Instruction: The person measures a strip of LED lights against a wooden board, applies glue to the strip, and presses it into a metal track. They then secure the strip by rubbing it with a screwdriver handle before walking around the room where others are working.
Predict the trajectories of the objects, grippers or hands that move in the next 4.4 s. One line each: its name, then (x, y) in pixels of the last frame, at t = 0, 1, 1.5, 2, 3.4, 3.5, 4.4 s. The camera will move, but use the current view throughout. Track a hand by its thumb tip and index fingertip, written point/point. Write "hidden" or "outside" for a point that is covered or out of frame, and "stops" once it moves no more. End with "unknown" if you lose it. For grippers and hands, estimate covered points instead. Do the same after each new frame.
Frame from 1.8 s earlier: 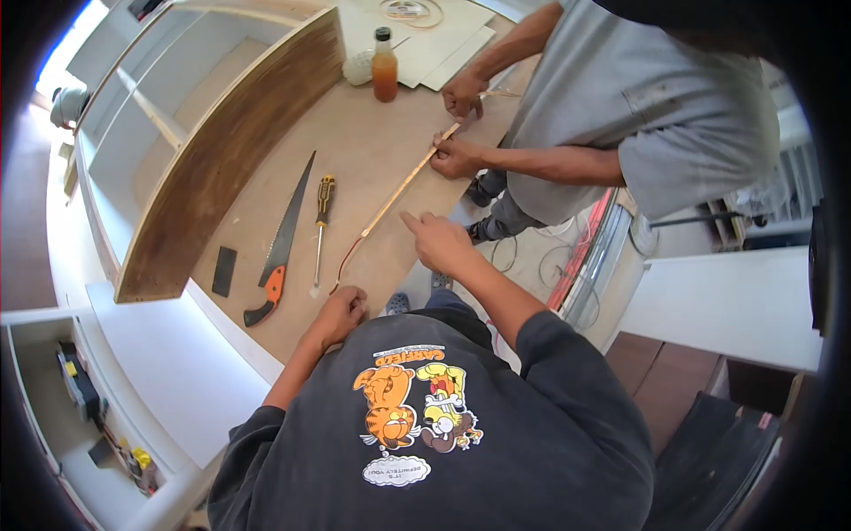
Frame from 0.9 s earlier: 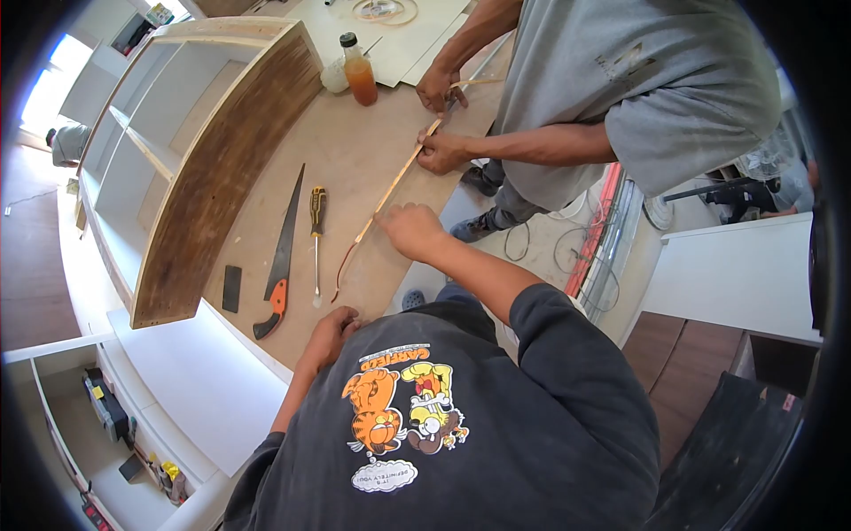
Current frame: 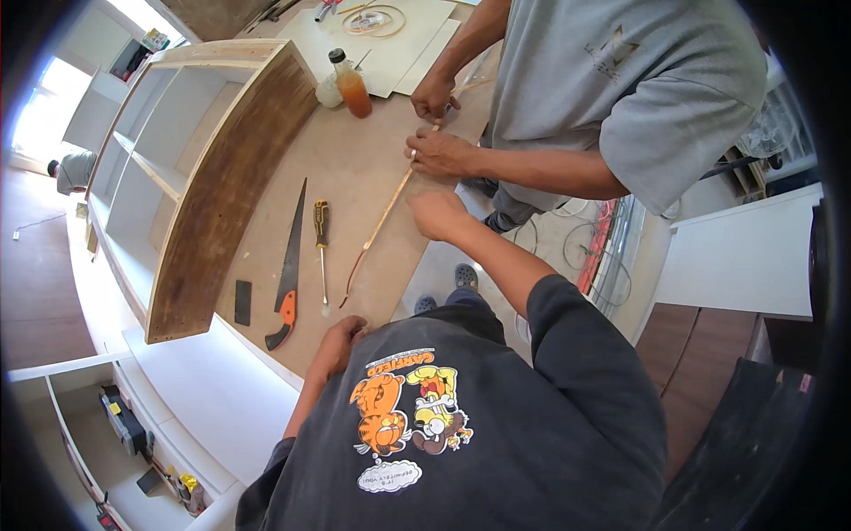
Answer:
right hand: (422, 216)/(419, 213) (506, 309)/(505, 307) stops

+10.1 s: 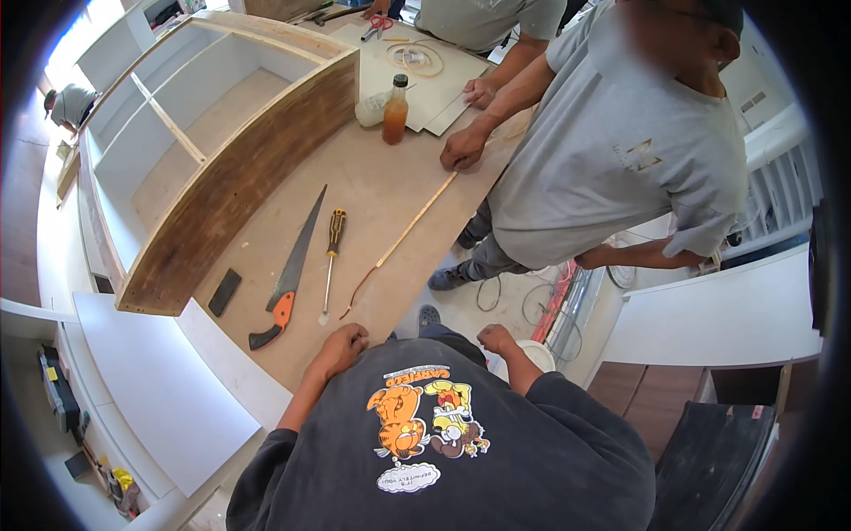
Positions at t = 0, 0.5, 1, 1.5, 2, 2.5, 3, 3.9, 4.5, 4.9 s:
left hand: (366, 341)/(364, 335) (365, 341)/(364, 335) (365, 340)/(364, 335) (363, 341)/(362, 336) (368, 312)/(364, 310) (380, 266)/(376, 264) (377, 265)/(376, 264) (379, 264)/(376, 262) (385, 265)/(384, 254) (417, 307)/(407, 310)

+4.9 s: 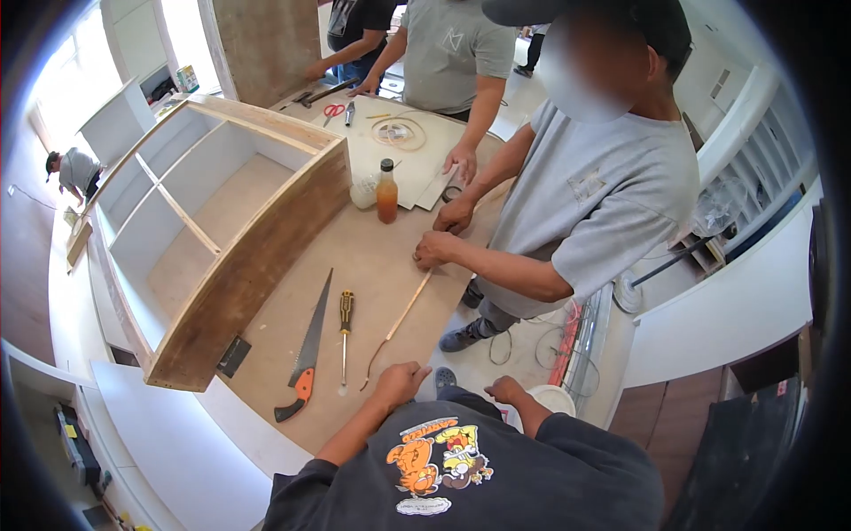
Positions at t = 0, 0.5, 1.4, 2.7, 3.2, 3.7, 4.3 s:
left hand: (427, 372)/(419, 376) (425, 373)/(417, 377) (506, 396)/(498, 398) (592, 286)/(586, 295) (596, 231)/(591, 240) (585, 194)/(582, 203) (587, 160)/(583, 165)
right hand: (493, 397)/(492, 393) (499, 398)/(502, 398) (542, 440)/(540, 442) (632, 264)/(630, 269) (614, 225)/(613, 228) (602, 185)/(601, 191) (619, 174)/(617, 177)

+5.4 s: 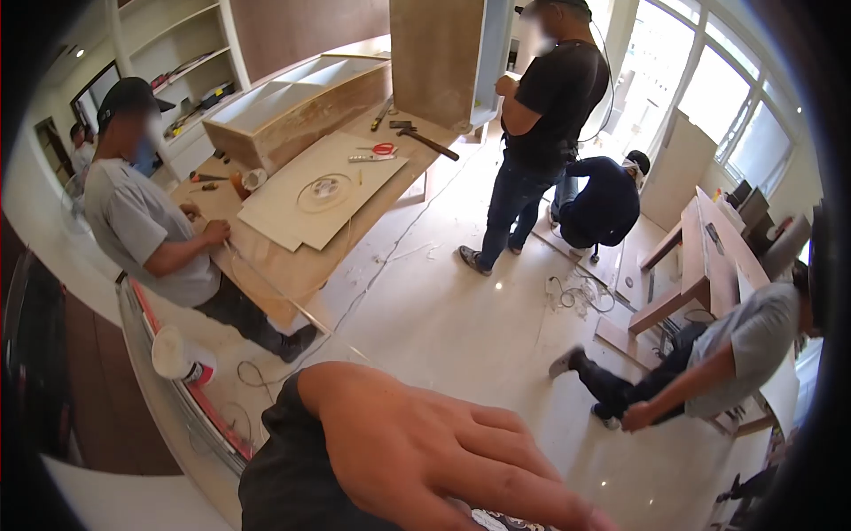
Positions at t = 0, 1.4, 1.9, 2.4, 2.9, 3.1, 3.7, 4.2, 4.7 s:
left hand: outside (651, 414)/(654, 409) (535, 419)/(525, 414) (644, 377)/(639, 374) (683, 417)/(677, 413) (671, 418)/(665, 414) (692, 414)/(686, 415) (681, 429)/(676, 429) (682, 439)/(677, 440)
right hand: (516, 490)/(516, 492) (558, 509)/(556, 510) (592, 509)/(588, 510) (649, 510)/(648, 509) (630, 523)/(626, 524) outside (705, 477)/(704, 479) (721, 454)/(718, 456) (711, 459)/(708, 461)

